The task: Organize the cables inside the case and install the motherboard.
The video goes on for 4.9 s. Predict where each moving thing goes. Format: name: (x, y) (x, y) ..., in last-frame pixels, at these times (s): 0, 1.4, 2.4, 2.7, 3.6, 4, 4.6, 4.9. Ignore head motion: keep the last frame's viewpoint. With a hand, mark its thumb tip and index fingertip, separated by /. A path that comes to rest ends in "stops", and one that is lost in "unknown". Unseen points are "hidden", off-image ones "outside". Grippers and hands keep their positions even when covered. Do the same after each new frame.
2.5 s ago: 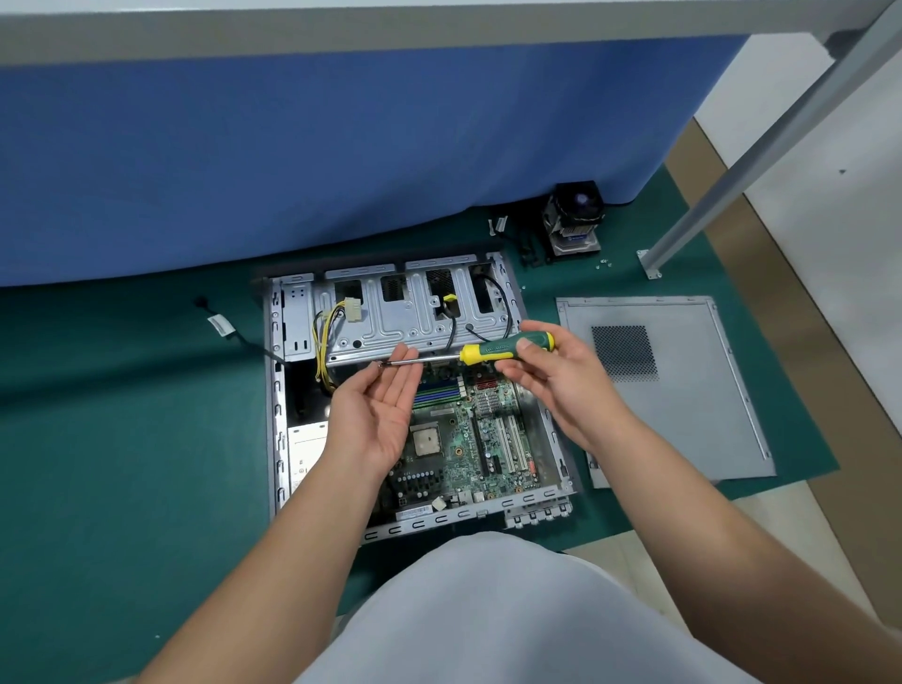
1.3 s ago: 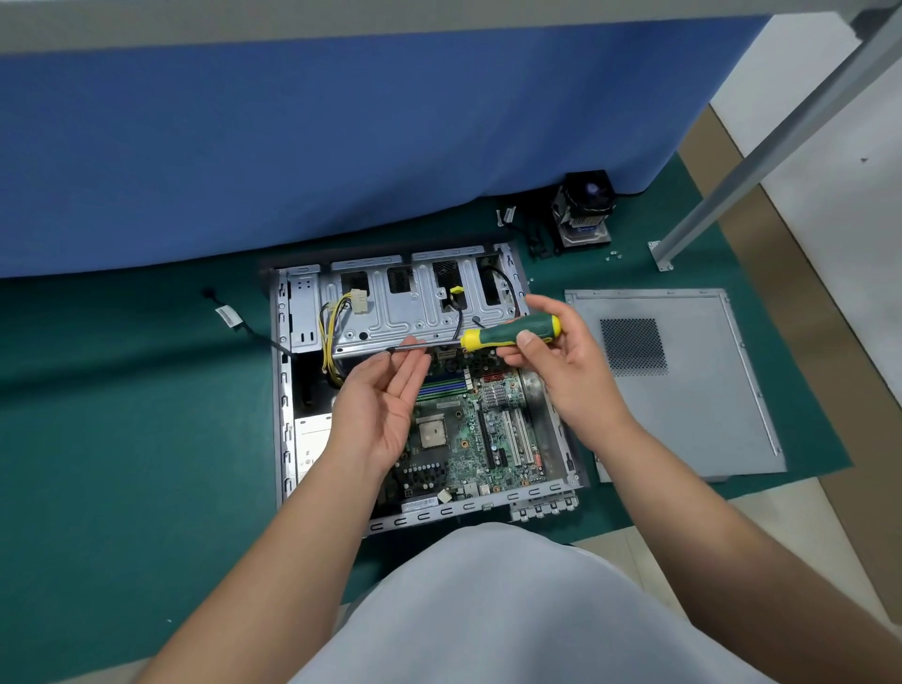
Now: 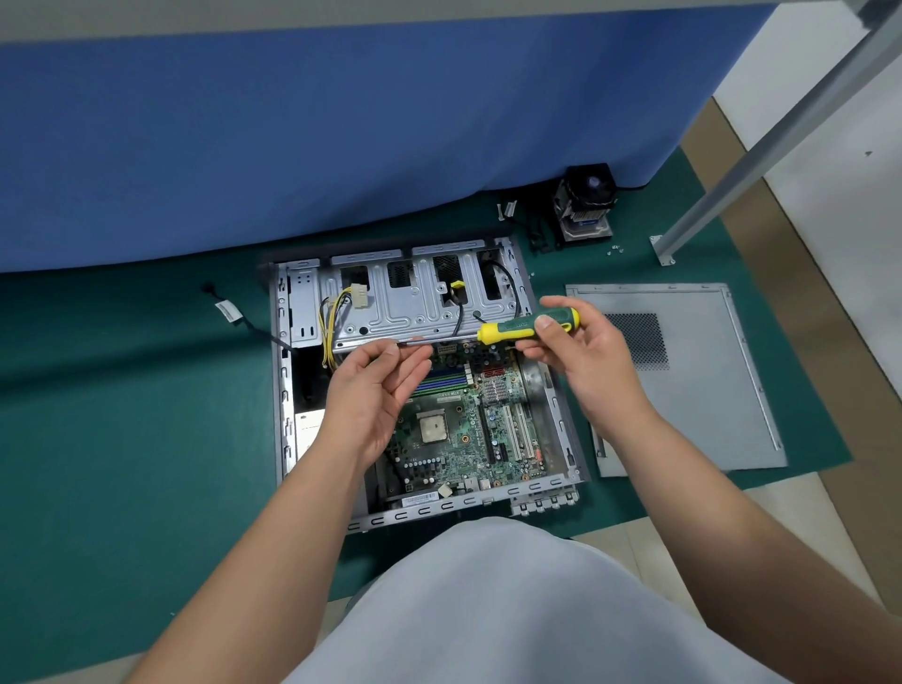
green and yellow screwdriver: (493, 333) (511, 366) (490, 355) (488, 359) (492, 361) (483, 362) stops
left hand: (396, 355)/(397, 348) (378, 398)/(362, 353) (372, 406)/(365, 369) (391, 421)/(403, 381) (428, 464)/(460, 416) stops
right hand: (539, 321)/(539, 302) (519, 366)/(518, 335) (489, 341)/(493, 321) (476, 334)/(502, 333) (492, 358)/(479, 345) (491, 364)/(473, 341) (484, 352)/(482, 330) (473, 360)/(478, 333)

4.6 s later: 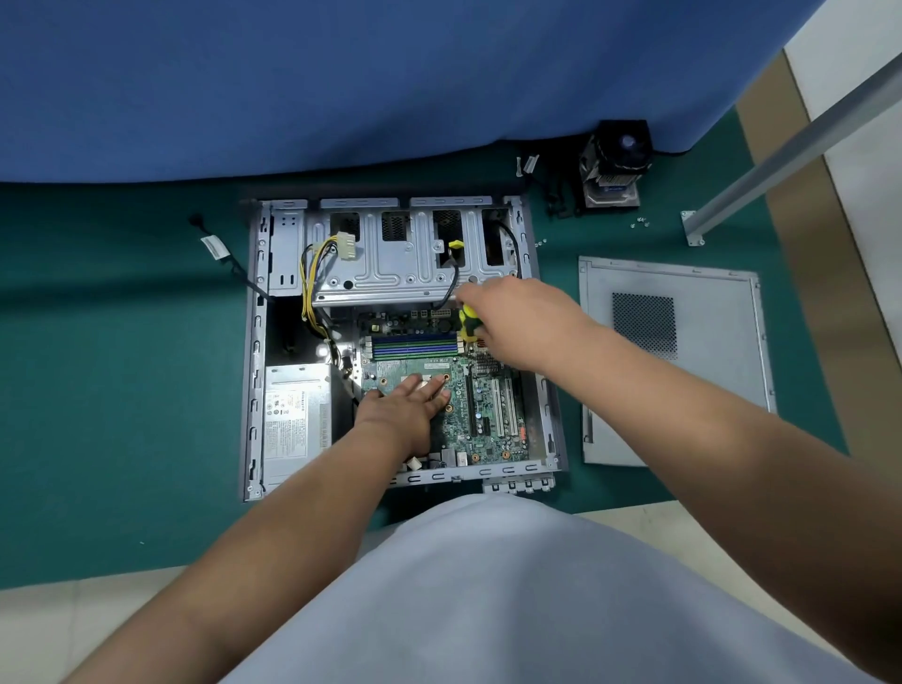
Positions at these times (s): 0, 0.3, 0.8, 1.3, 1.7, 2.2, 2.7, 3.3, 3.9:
green and yellow screwdriver: (469, 329) (472, 329) (476, 329) (481, 329) (482, 314) (482, 334) (483, 328) (491, 323) (554, 312)
left hand: (408, 433)/(446, 386) (408, 434)/(445, 386) (409, 435)/(446, 387) (409, 434)/(447, 386) (410, 434)/(446, 385) (412, 435)/(446, 387) (412, 435)/(446, 385) (422, 428)/(449, 385) (540, 280)/(550, 291)
right hand: (473, 323)/(474, 299) (460, 330)/(470, 301) (457, 336)/(489, 307) (474, 336)/(486, 303) (464, 313)/(502, 313) (471, 318)/(497, 305) (487, 316)/(483, 296) (499, 310)/(495, 294) (554, 344)/(557, 325)

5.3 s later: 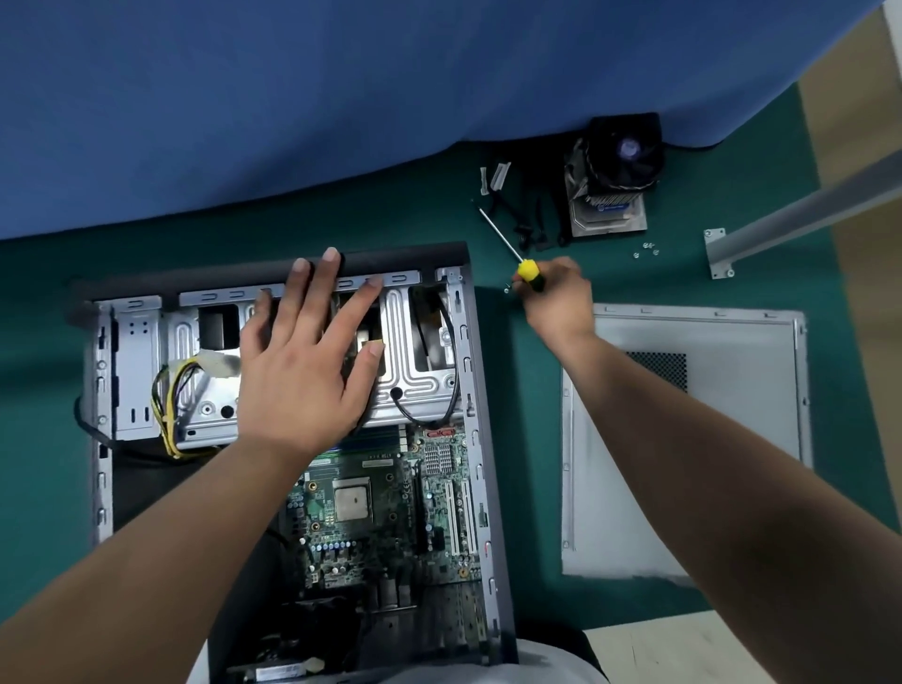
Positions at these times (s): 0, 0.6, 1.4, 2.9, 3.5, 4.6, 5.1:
green and yellow screwdriver: (528, 271) (515, 392) (386, 518) (393, 524) (391, 542) (432, 536) (420, 604)
small metal screw: hidden hidden (328, 552) (266, 498) (286, 496) hidden (367, 647)
left hand: (366, 342)/(362, 282) (359, 377)/(365, 326) (311, 573)/(318, 559) (261, 516)/(280, 486) (276, 516)/(296, 492) (302, 514)/(313, 497) (271, 512)/(282, 443)
right hand: (522, 281)/(517, 280) (462, 403)/(467, 402) (333, 550)/(348, 525) (442, 537)/(466, 499) (444, 560)/(462, 529) (469, 539)/(513, 483) (437, 598)/(448, 538)

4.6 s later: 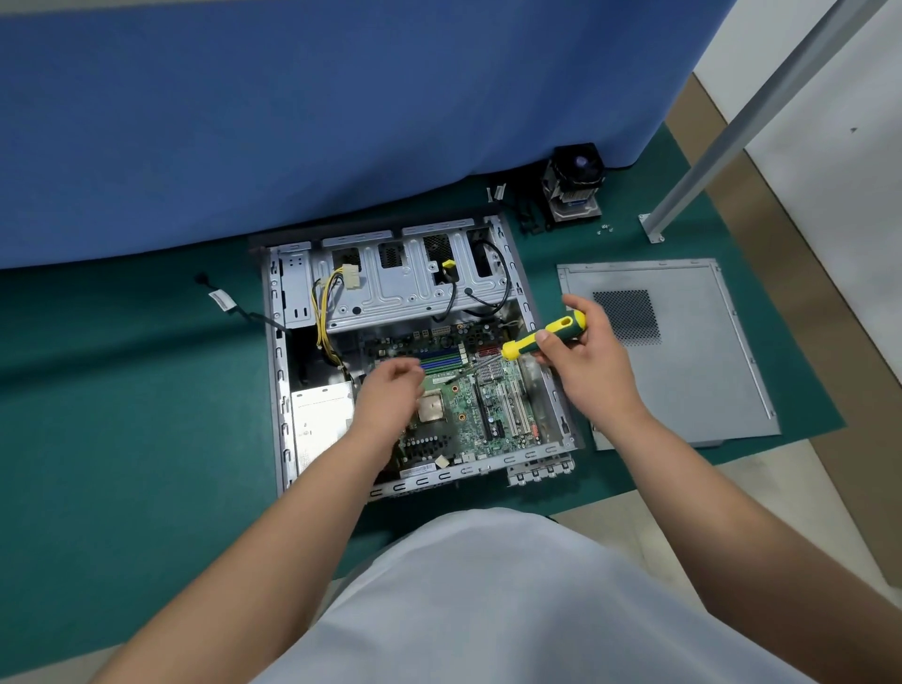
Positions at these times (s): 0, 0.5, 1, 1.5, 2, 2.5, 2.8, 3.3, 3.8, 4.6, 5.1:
green and yellow screwdriver: (514, 348) (514, 393) (519, 417) (518, 420) (518, 428) (520, 426) (512, 438) (517, 433) (511, 439) stops
left hand: (416, 371)/(421, 363) (400, 361)/(402, 319) (394, 359)/(395, 327) (390, 360)/(394, 335) (387, 361)/(393, 338) (386, 363)/(392, 343) (384, 363)/(391, 345) (385, 364)/(392, 346) (384, 363)/(392, 350) stops
right hand: (541, 333)/(560, 299) (525, 383)/(526, 343) (529, 407)/(522, 366) (527, 412)/(520, 371) (520, 430)/(524, 398) (494, 427)/(513, 417) (499, 443)/(495, 430) (490, 445)/(507, 420) (487, 459)/(504, 423) (484, 451)/(508, 426) (513, 456)/(498, 436)

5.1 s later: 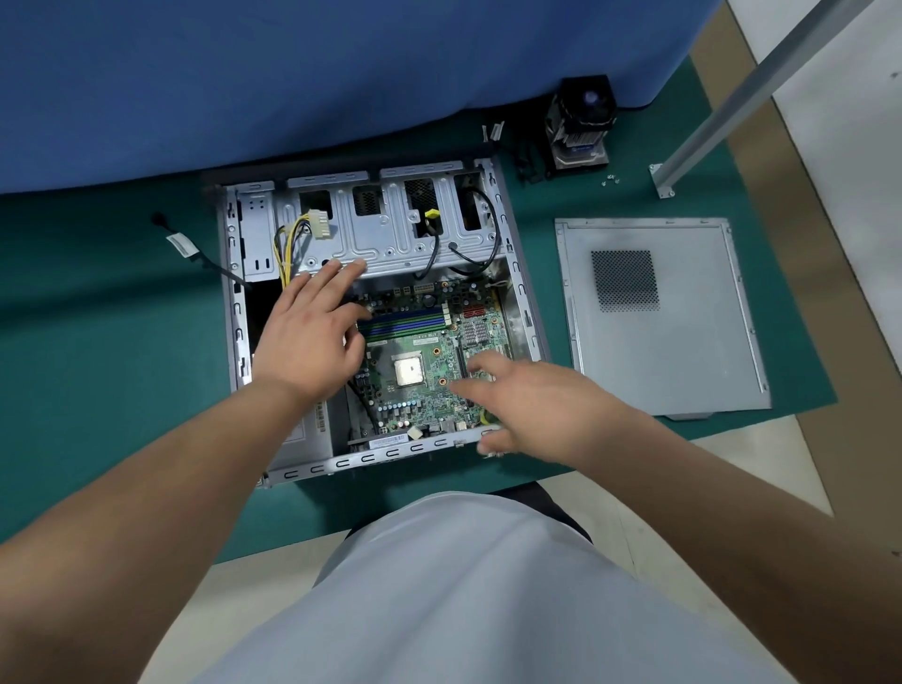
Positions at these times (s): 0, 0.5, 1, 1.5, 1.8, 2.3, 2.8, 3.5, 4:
green and yellow screwdriver: (486, 416) (488, 418) (483, 416) (479, 412) (479, 409) (525, 311) (561, 253) (526, 202) (542, 209)
left hand: (354, 326)/(363, 316) (355, 327)/(364, 319) (356, 326)/(364, 321) (356, 326)/(364, 321) (358, 327)/(367, 317) (490, 317)/(504, 332) (526, 208)/(525, 209) (415, 204)/(405, 161) (416, 202)/(407, 160)
right hand: (489, 431)/(476, 407) (516, 427)/(488, 417) (485, 419)/(469, 400) (488, 419)/(469, 397) (484, 416)/(474, 392) (547, 336)/(572, 317) (539, 265)/(545, 278) (513, 212)/(517, 211) (526, 216)/(525, 223)

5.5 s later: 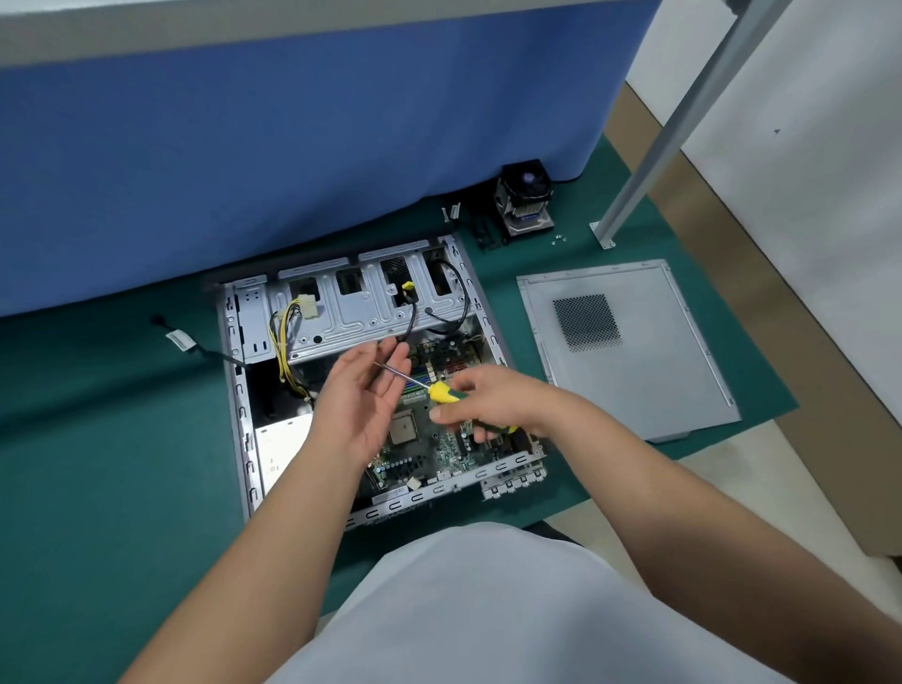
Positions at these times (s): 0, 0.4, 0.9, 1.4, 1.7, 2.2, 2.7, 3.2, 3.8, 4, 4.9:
green and yellow screwdriver: (443, 394) (456, 357) (458, 355) (459, 351) (459, 350) (456, 354) (477, 348) (492, 371) (509, 425) (510, 426) (506, 435)
small metal screw: (376, 362) (369, 373) (371, 372) (374, 372) (376, 373) (379, 379) (399, 371) (450, 413) hidden hidden hidden
left hand: (377, 351)/(375, 347) (373, 379)/(386, 372) (375, 378)/(388, 369) (378, 376)/(390, 372) (379, 379)/(391, 375) (383, 385)/(393, 381) (376, 372)/(389, 378) (357, 379)/(357, 336) (346, 382)/(355, 338) stops
right hand: (433, 413)/(444, 406) (489, 344)/(491, 331) (492, 340)/(494, 326) (492, 335)/(496, 316) (492, 335)/(498, 308) (489, 343)/(490, 308) (518, 332)/(521, 320) (514, 347)/(512, 322) (512, 421)/(502, 392) (514, 418)/(504, 391) (513, 435)/(505, 408)

